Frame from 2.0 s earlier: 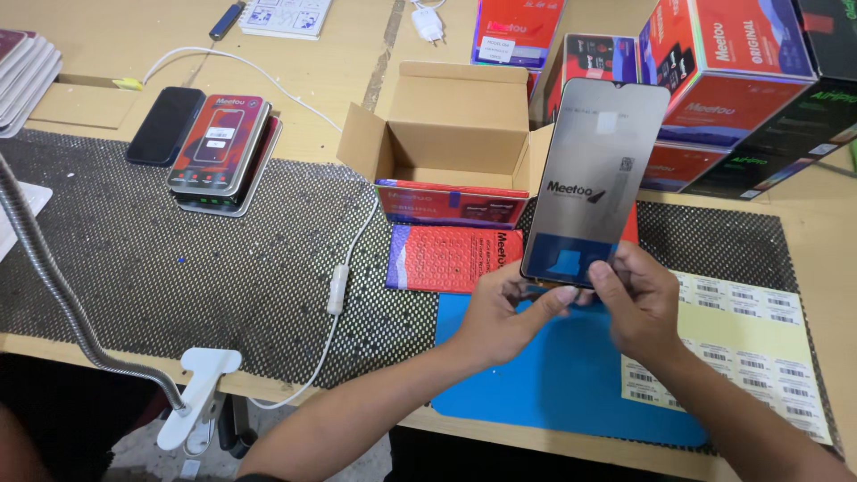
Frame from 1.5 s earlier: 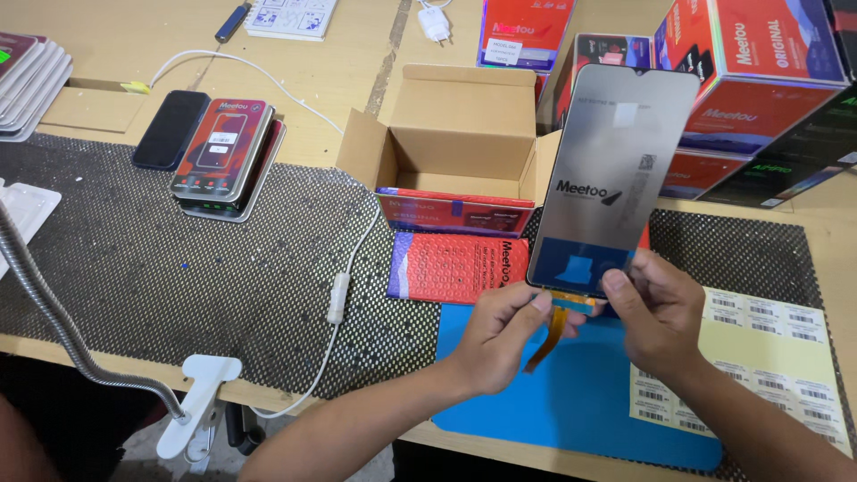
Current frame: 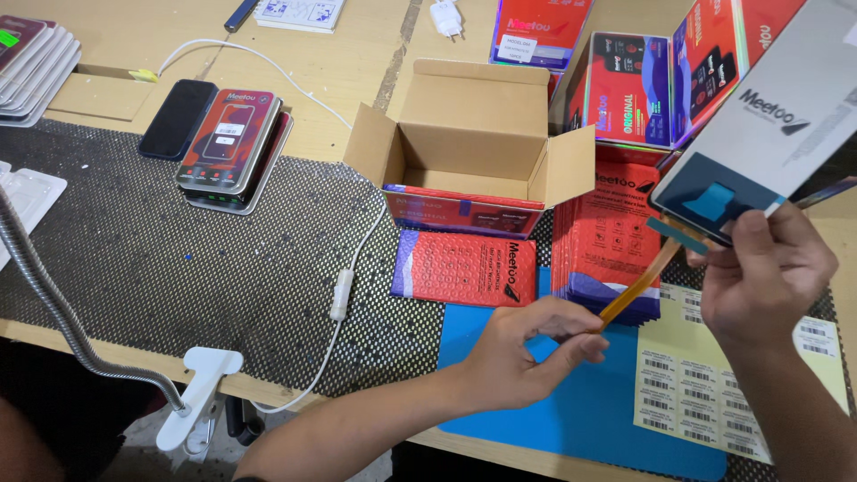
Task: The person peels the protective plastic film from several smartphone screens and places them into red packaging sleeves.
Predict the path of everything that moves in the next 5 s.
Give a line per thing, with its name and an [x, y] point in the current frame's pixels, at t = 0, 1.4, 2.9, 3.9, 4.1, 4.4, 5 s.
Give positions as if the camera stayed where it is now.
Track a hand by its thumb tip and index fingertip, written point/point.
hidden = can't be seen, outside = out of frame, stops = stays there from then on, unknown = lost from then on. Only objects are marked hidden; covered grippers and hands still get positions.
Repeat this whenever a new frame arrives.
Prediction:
smartphone screen with orange flex cable: [770, 120] [576, 226] [592, 231] [548, 281] [546, 272] [555, 267] [656, 290]
left hand: [595, 345]/[601, 324] [583, 335]/[592, 316] [576, 353]/[578, 346] [548, 329]/[549, 330] [476, 292]/[484, 275] [466, 249]/[473, 250] [599, 339]/[602, 291]
right hand: [746, 214]/[736, 214] [607, 305]/[598, 329] [617, 331]/[602, 342] [604, 324]/[557, 324] [600, 315]/[618, 260] [619, 314]/[625, 296] [789, 271]/[755, 264]

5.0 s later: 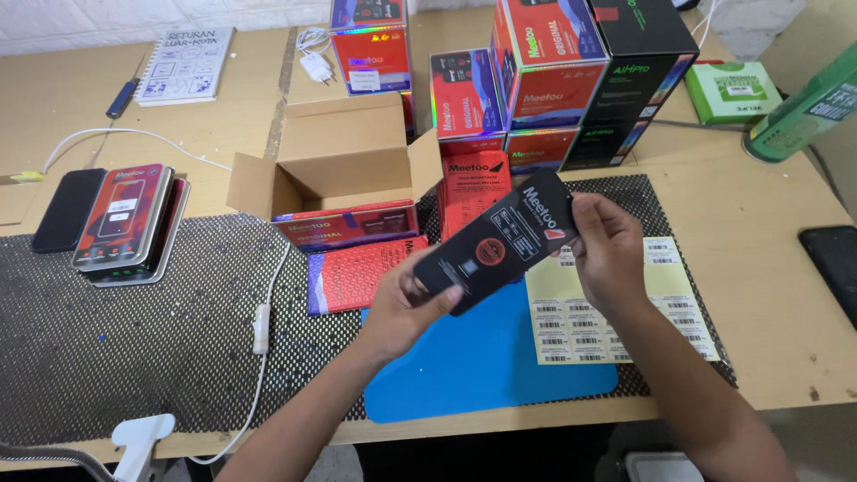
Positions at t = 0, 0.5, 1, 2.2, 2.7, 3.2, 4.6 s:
smartphone screen with orange flex cable: [497, 242] [512, 263] [425, 205] [466, 216] [497, 241] [501, 251] [504, 245]
left hand: [462, 293]/[457, 254] [495, 333]/[495, 295] [448, 285]/[422, 251] [462, 294]/[444, 254] [478, 312]/[472, 272] [481, 319]/[477, 281] [470, 309]/[472, 271]
right hand: [582, 200]/[563, 203] [558, 201]/[572, 205] [489, 342]/[493, 341] [608, 270]/[603, 258] [605, 217]/[604, 232] [612, 191]/[604, 205] [555, 231]/[541, 211]

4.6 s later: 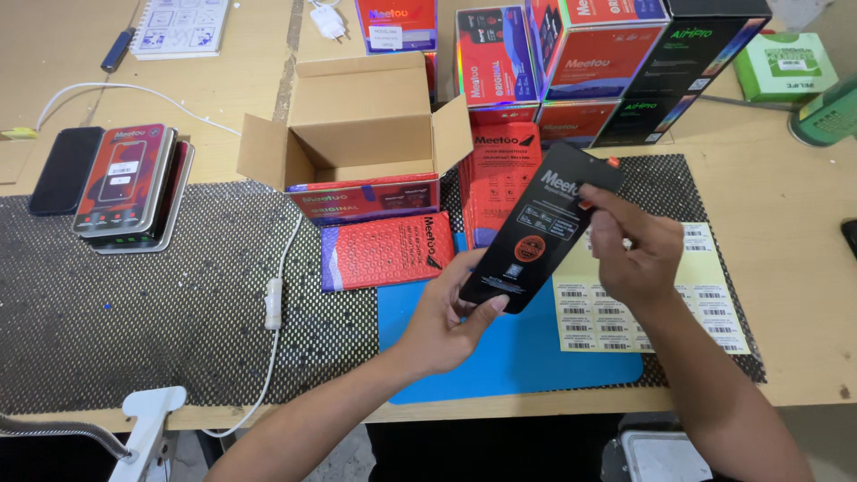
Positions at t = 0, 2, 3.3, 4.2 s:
smartphone screen with orange flex cable: [541, 228] [610, 242] [542, 265] [527, 266]
white charger with coiled cable: [327, 19] [291, 1] [164, 377] [164, 377]
left hand: [502, 295]/[506, 255] [311, 5]/outside [326, 363]/[269, 343] [523, 269]/[527, 256]
right hand: [598, 214]/[583, 192] [612, 258]/[612, 235] [568, 249]/[551, 229] [557, 255]/[533, 227]

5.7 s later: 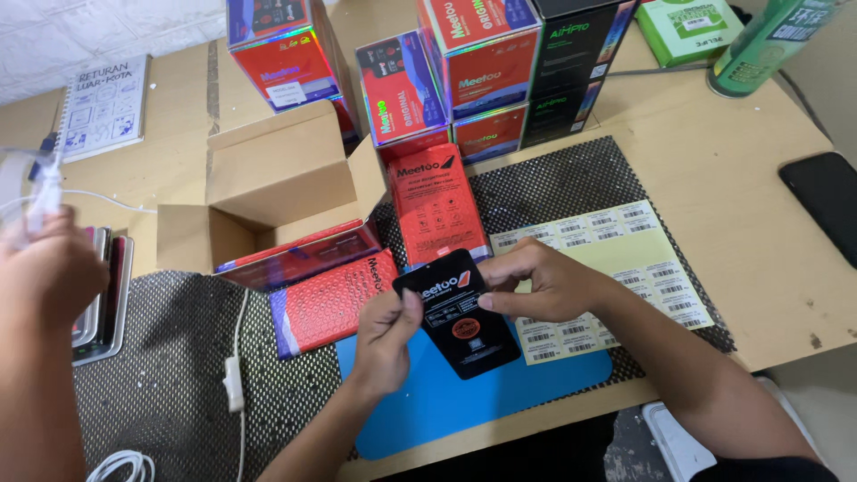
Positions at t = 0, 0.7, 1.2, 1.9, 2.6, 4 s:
smartphone screen with orange flex cable: [457, 313] [471, 306] [465, 304] [465, 307] [461, 310] [435, 297]
left hand: [415, 290]/[437, 319] [403, 293]/[445, 302] [441, 297]/[446, 319] [444, 294]/[451, 317] [439, 293]/[449, 311] [414, 280]/[426, 307]
right hand: [474, 297]/[462, 302] [492, 293]/[455, 280] [475, 283]/[473, 288] [473, 263]/[495, 293] [503, 223]/[461, 278] [464, 281]/[450, 282]

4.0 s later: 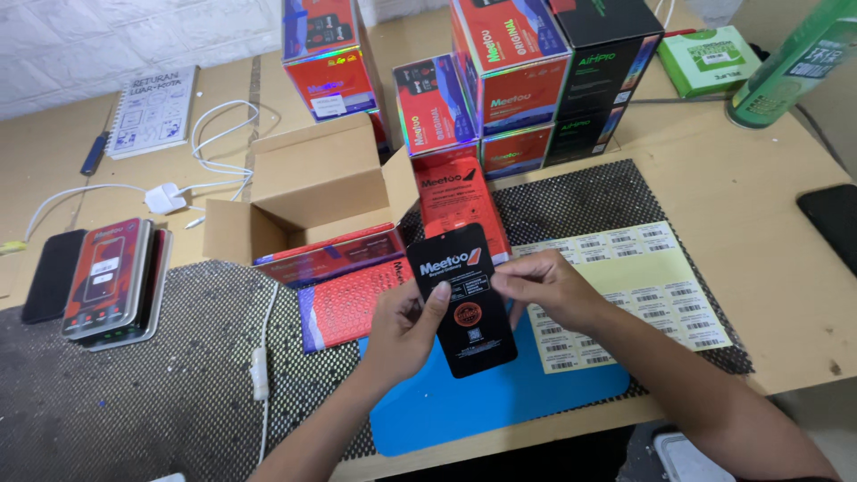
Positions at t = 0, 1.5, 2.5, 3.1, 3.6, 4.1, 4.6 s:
smartphone screen with orange flex cable: [463, 300] [474, 273] [476, 245] [475, 243] [482, 237] [541, 186] [505, 204]
left hand: [446, 281]/[456, 307] [400, 303]/[452, 293] [469, 356]/[489, 350] [460, 349]/[478, 344] [469, 347]/[474, 340] [480, 359]/[473, 331] [477, 394]/[477, 391]
right hand: [491, 286]/[476, 287] [497, 272]/[494, 282] [494, 281]/[484, 256] [485, 282]/[481, 267] [486, 278]/[488, 270] [551, 204]/[553, 173] [521, 231]/[519, 206]

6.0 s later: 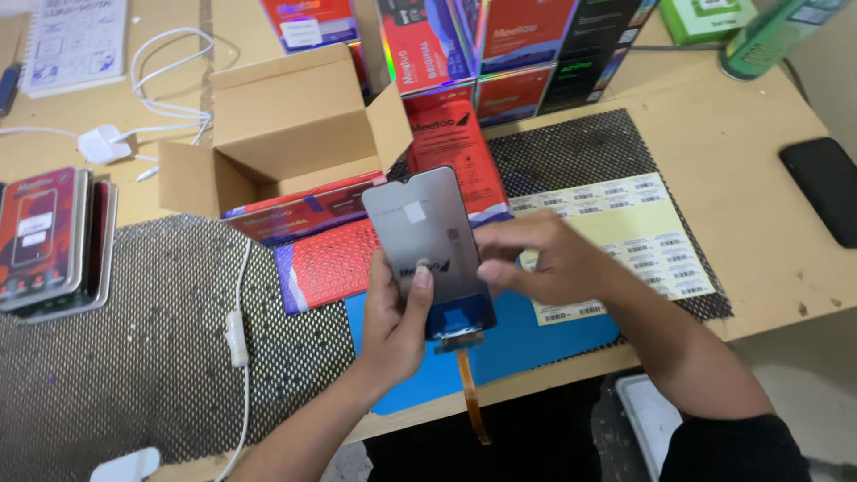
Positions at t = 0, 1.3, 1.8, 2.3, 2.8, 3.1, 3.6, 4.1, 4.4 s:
small white barcode sticker: hidden hidden hidden [521, 205] [521, 205] [521, 205] [524, 202] [550, 194] [556, 183]
left hand: [414, 279]/[412, 241] [414, 271]/[414, 246] [415, 276]/[426, 265] [417, 277]/[428, 261] [418, 276]/[434, 268] [418, 279]/[434, 262] [418, 280]/[431, 259] [421, 281]/[433, 267] [425, 283]/[436, 269]
right hand: [481, 262]/[468, 250] [523, 211]/[515, 199] [524, 210]/[516, 201] [540, 207]/[516, 202] [541, 207]/[514, 202] [539, 210]/[515, 204] [540, 210]/[527, 199] [553, 203]/[551, 195] [553, 194]/[558, 185]

